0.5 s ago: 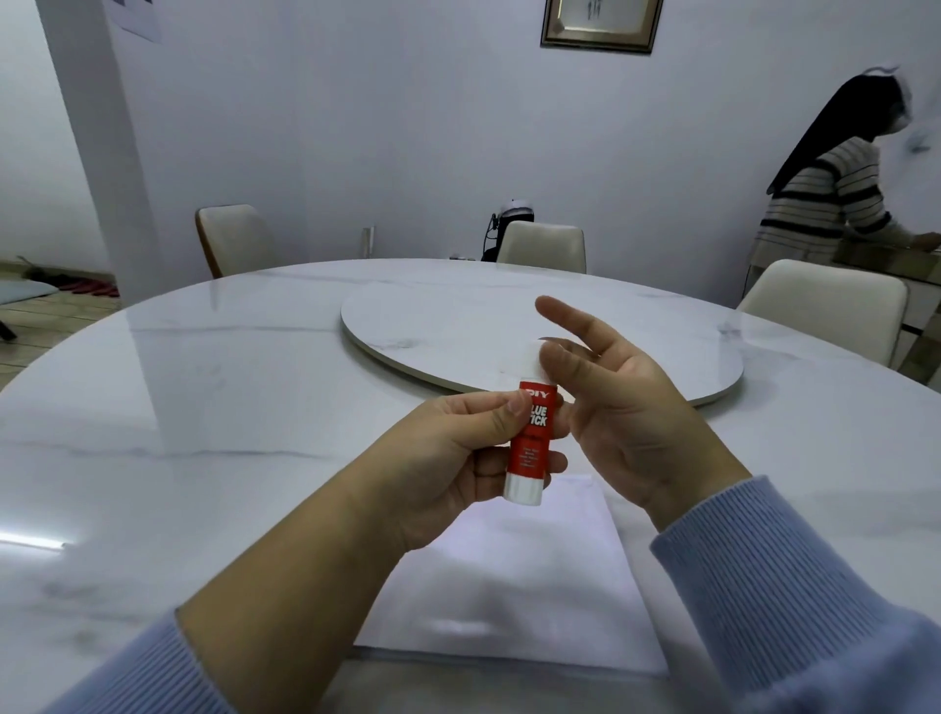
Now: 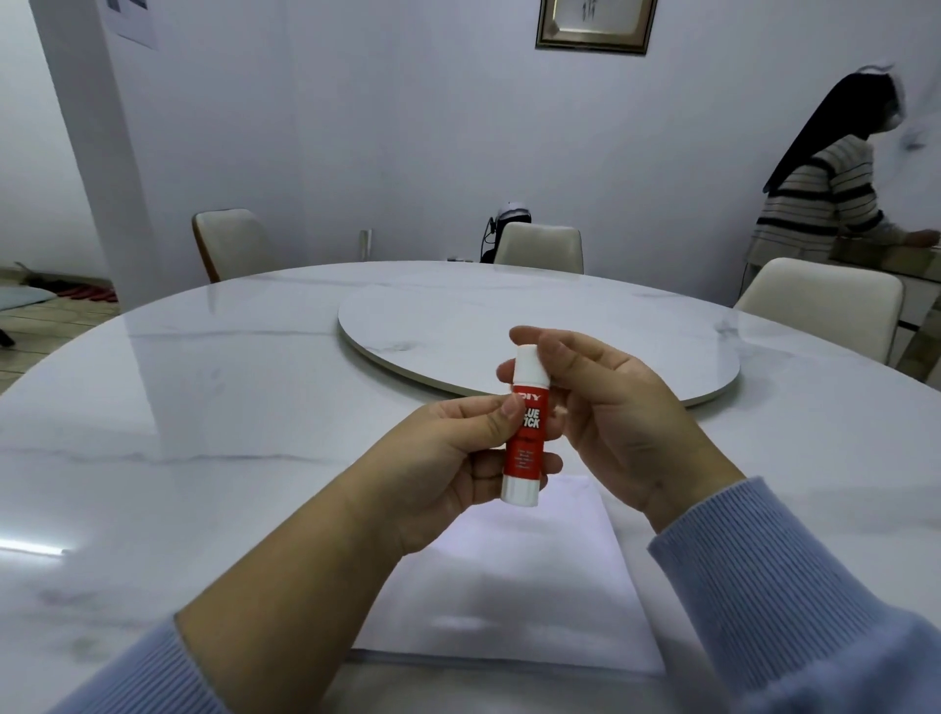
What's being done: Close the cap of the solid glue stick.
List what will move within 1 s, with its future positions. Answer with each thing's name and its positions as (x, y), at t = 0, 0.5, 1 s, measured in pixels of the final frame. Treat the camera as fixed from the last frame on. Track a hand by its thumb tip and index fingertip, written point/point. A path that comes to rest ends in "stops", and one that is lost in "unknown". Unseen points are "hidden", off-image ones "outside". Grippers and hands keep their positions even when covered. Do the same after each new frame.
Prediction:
red glue stick: (525, 443) (502, 432) (472, 421)
white glue stick cap: (531, 365) (514, 359) (481, 363)
left hand: (524, 404)/(559, 417) (506, 390)/(541, 399) (478, 388)/(502, 385)
right hand: (548, 345)/(508, 337) (519, 351)/(519, 342) (478, 356)/(480, 352)

